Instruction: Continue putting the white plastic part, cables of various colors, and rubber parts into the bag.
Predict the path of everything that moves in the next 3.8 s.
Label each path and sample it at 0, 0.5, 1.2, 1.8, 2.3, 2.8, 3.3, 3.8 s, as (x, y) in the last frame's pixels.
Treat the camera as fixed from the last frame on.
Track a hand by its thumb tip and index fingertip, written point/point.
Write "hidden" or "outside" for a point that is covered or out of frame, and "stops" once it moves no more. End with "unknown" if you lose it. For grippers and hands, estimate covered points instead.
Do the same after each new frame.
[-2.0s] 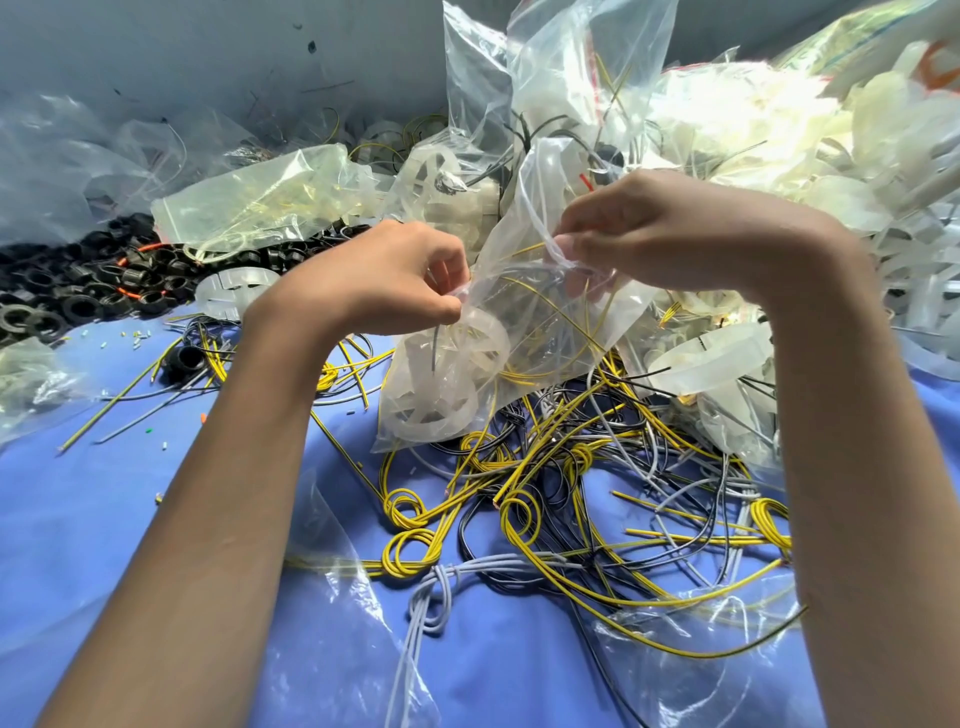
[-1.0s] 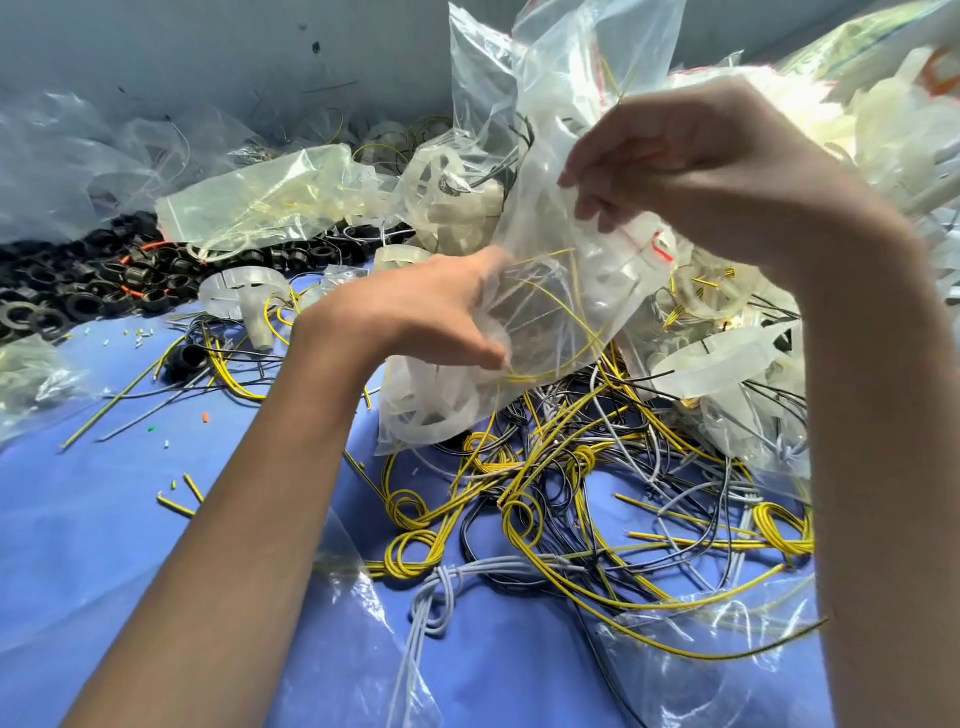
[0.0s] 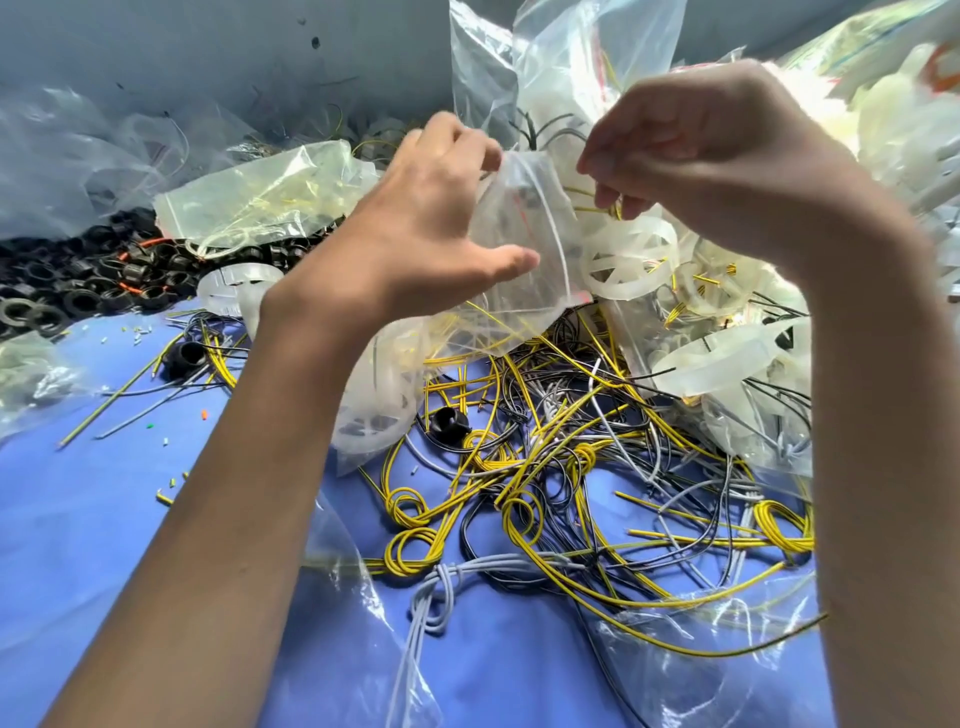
large clear zip bag with parts: (473, 308) (455, 295) (455, 295) (455, 295) (455, 295) (449, 281) (435, 255) (457, 300)
left hand: (545, 250)/(504, 166) (615, 370)/(602, 347) (672, 490)/(691, 450) (669, 480)/(684, 435) (671, 460)/(679, 408) (645, 436)/(641, 397) (602, 347)/(579, 330) (705, 462)/(715, 437)
right hand: (591, 170)/(575, 172) (587, 175)/(574, 175) (593, 177)/(578, 189) (570, 198)/(565, 215) (526, 235)/(527, 253) (547, 210)/(541, 213) (556, 272)/(539, 275) (575, 292)/(572, 303)

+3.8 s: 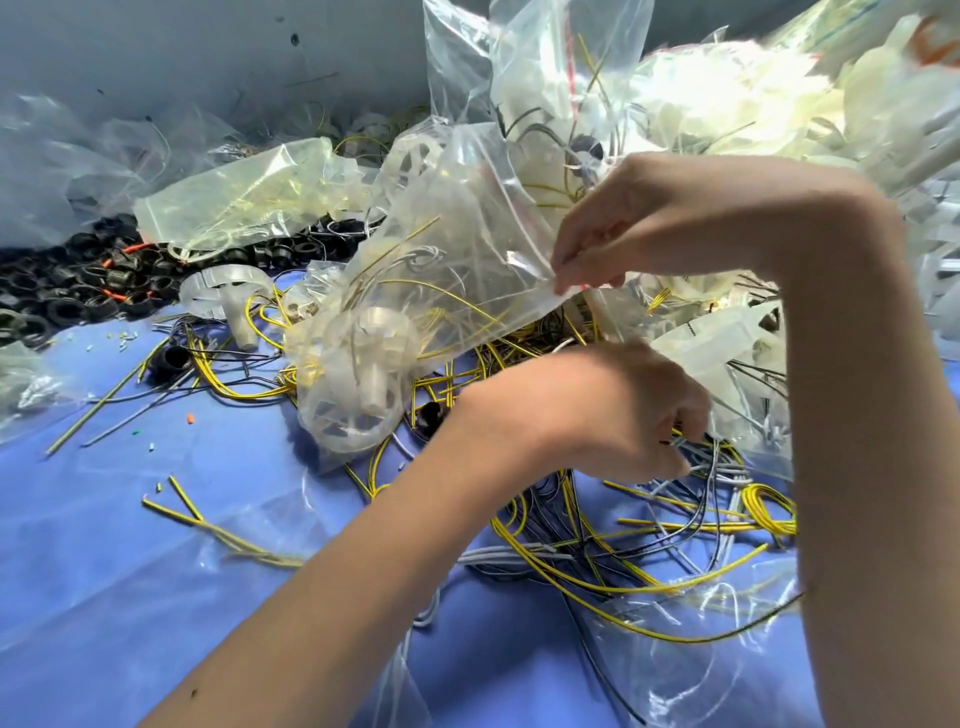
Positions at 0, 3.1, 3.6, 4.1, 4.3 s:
large clear zip bag with parts: (427, 293) (378, 314) (363, 288) (345, 255) (337, 241)
coiled yellow cable bundle: (768, 509) outside outside (635, 82) (615, 100)
left hand: (689, 448)/(700, 422) (525, 307)/(500, 292) unknown
right hand: (551, 281)/(550, 292) (640, 65)/(606, 59) (632, 14)/(608, 49) (565, 113)/(555, 95) (555, 127)/(554, 92)

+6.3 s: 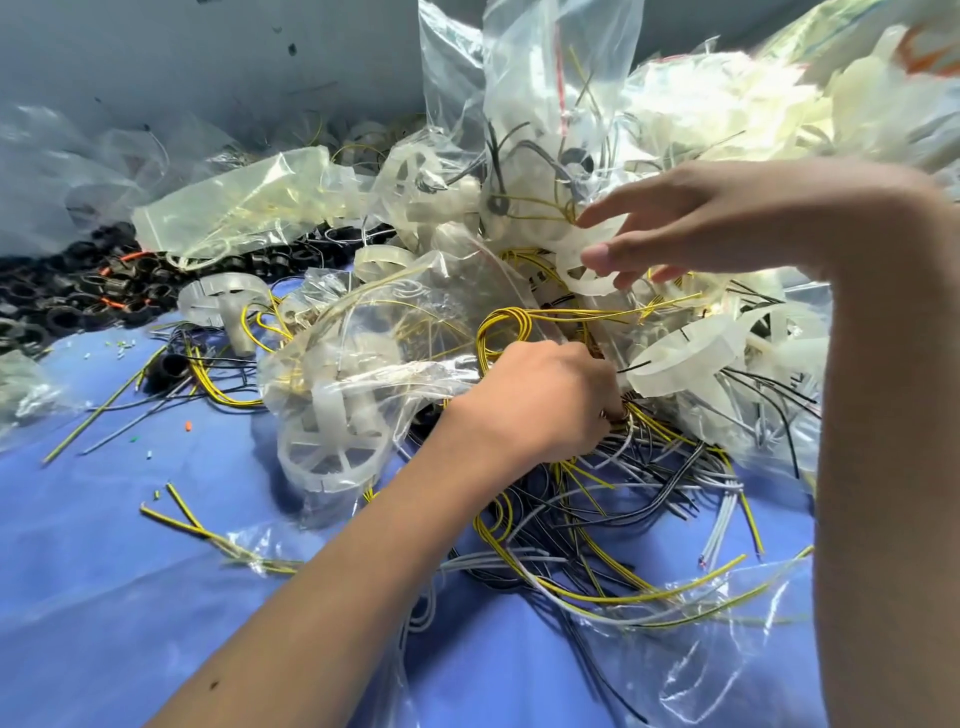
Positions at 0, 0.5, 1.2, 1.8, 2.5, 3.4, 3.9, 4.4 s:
coiled black cable bundle: hidden hidden (567, 92) (559, 91) (568, 104) (581, 137) (557, 101) (527, 54)
left hand: (613, 404)/(633, 395) (615, 386)/(586, 395) (504, 76)/(524, 118) (525, 117)/(542, 180) (504, 139)/(522, 184) (537, 174)/(566, 209) unknown
right hand: (589, 246)/(554, 221) (593, 250)/(558, 227) (596, 132)/(575, 135) (623, 68)/(594, 74) (661, 98)/(661, 102) (659, 124)/(627, 97) unknown

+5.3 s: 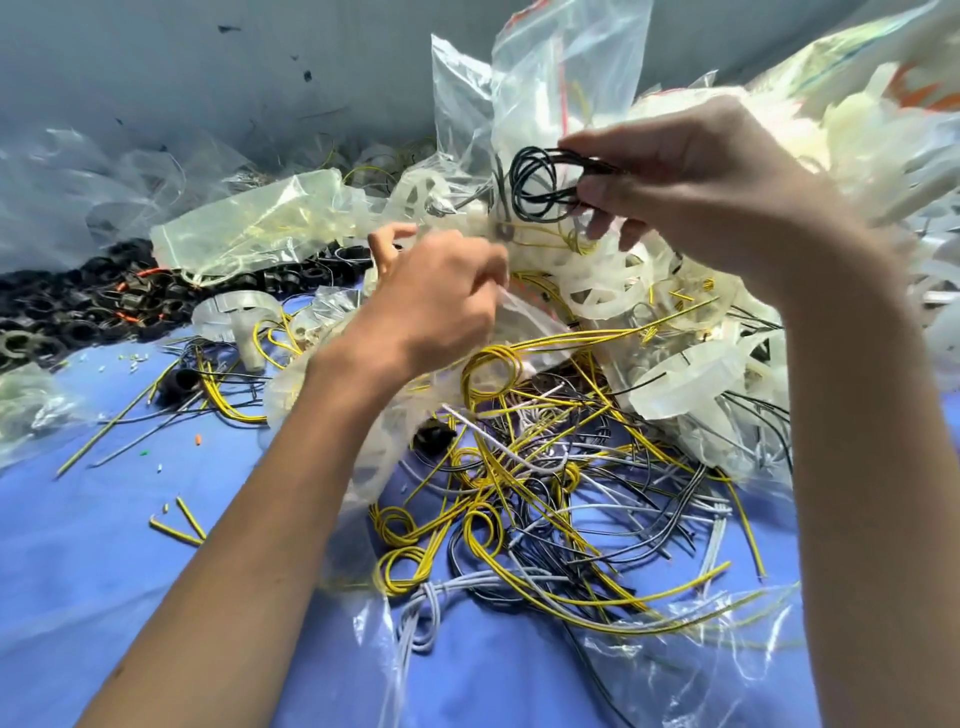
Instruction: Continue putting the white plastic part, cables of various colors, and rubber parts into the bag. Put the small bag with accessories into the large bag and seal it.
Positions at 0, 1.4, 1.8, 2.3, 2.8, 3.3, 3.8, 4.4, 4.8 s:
large clear zip bag with parts: (405, 383) (398, 355) (390, 359) (415, 372) (418, 375) (415, 376) (406, 392) stops
coiled black cable bundle: (547, 183) (438, 327) (425, 328) (431, 355) stops
small zip bag with accessories: hidden (628, 363) (628, 363) (628, 363) (628, 363) (628, 363) (626, 339) (650, 348) (645, 332)
white plastic spoked wheel: (689, 378) (689, 378) (673, 394) (682, 449) stops
left hand: (491, 273)/(508, 296) (388, 175)/(435, 196) (371, 219)/(401, 256) (463, 236)/(471, 248) (472, 238)/(495, 253) (466, 242)/(484, 266) (558, 230)/(611, 234) (627, 379)/(615, 330) (636, 272)/(610, 304)

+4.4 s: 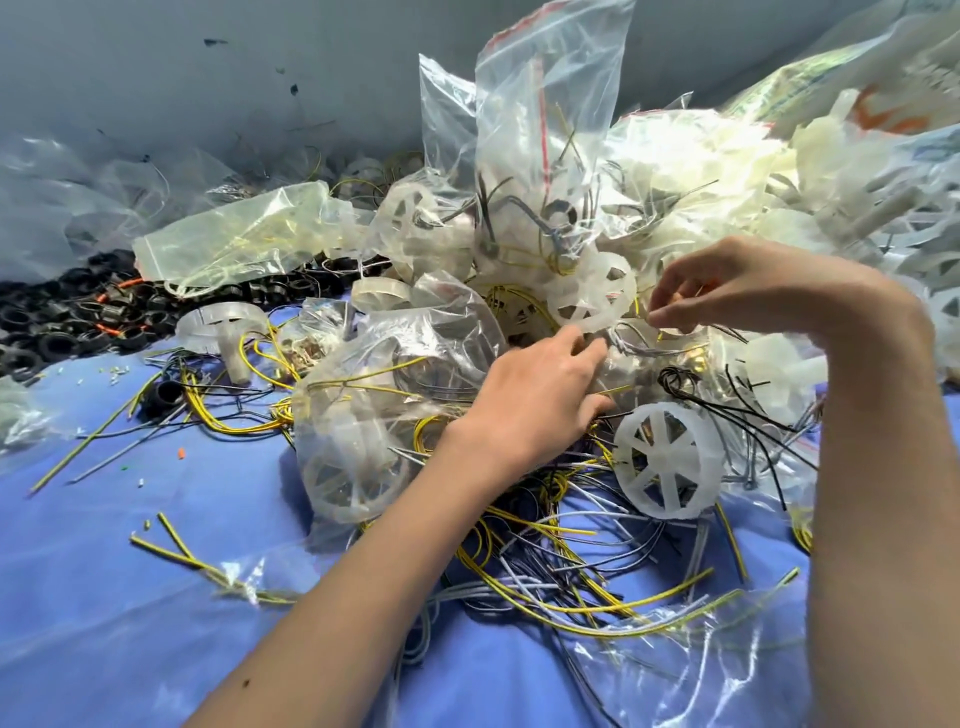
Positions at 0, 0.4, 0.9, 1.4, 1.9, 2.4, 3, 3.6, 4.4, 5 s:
large clear zip bag with parts: (390, 398) (390, 398) (390, 398) (390, 398) (390, 398) (422, 387) (386, 349) (397, 350) (379, 313) (426, 299)
coiled black cable bundle: (427, 365) (427, 365) hidden hidden hidden hidden (420, 342) hidden hidden (370, 357)
small zip bag with accessories: (633, 360) (629, 347) (602, 269) (600, 171) (589, 133) (599, 183) (499, 196) (438, 311) (370, 293) (421, 305)
left hand: (611, 388)/(599, 341) (619, 286)/(595, 317) (590, 144)/(548, 162) (597, 232)/(542, 195) (545, 190)/(520, 207) (494, 309)/(515, 328) (462, 232)/(505, 221) (484, 198)/(456, 214) (445, 77)/(402, 110) (306, 59)/(289, 129)
right hand: (640, 319)/(648, 323) (654, 300)/(640, 301) (577, 226)/(569, 247) (664, 43)/(614, 128) (593, 103)/(589, 133) (629, 221)/(593, 186) (517, 263)/(485, 252) (492, 346)/(472, 367) (495, 208)/(508, 215) (632, 136)/(629, 144)

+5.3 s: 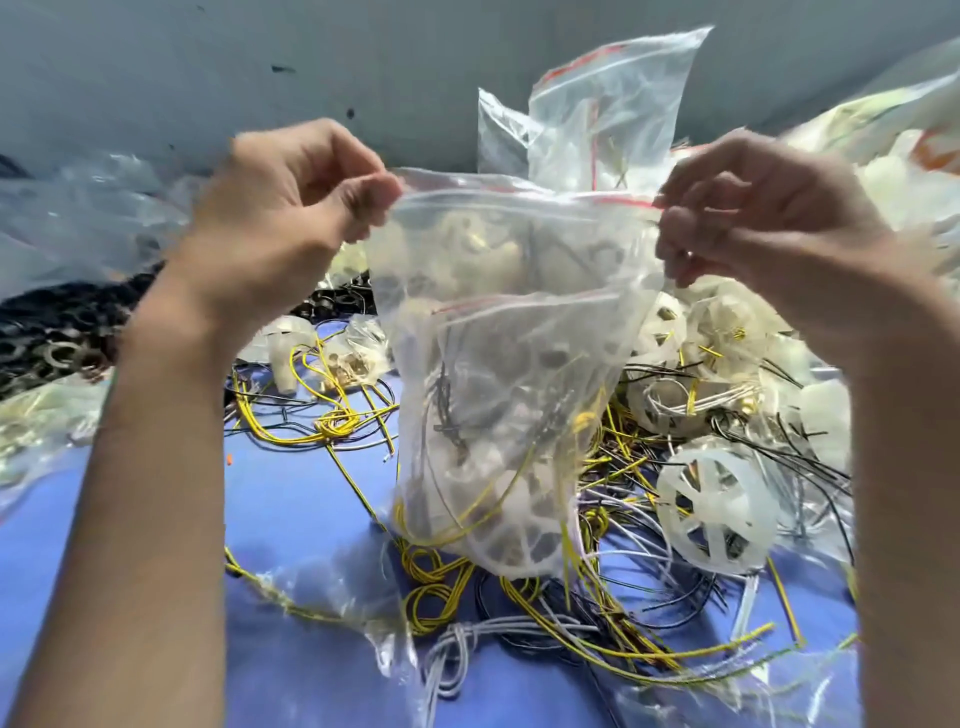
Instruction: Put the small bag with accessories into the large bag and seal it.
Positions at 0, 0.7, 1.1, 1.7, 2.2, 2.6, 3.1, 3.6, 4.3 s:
large clear zip bag with parts: (510, 368) (505, 379) (506, 386) (505, 388) (504, 392) (504, 395) (504, 399) (505, 402) (510, 414)
left hand: (411, 182)/(397, 187) (393, 210)/(371, 159) (417, 208)/(412, 188) (420, 223)/(404, 179) (448, 241)/(436, 192) (469, 245)/(476, 231) (483, 254)/(496, 210) (505, 266)/(515, 219) (548, 273)/(557, 253)
right hand: (664, 225)/(661, 205) (647, 255)/(647, 277) (636, 253)/(621, 278) (612, 271)/(611, 284) (603, 277)/(602, 291) (588, 277)/(587, 290) (577, 276)/(572, 288) (566, 277)/(560, 283) (595, 296)/(583, 285)

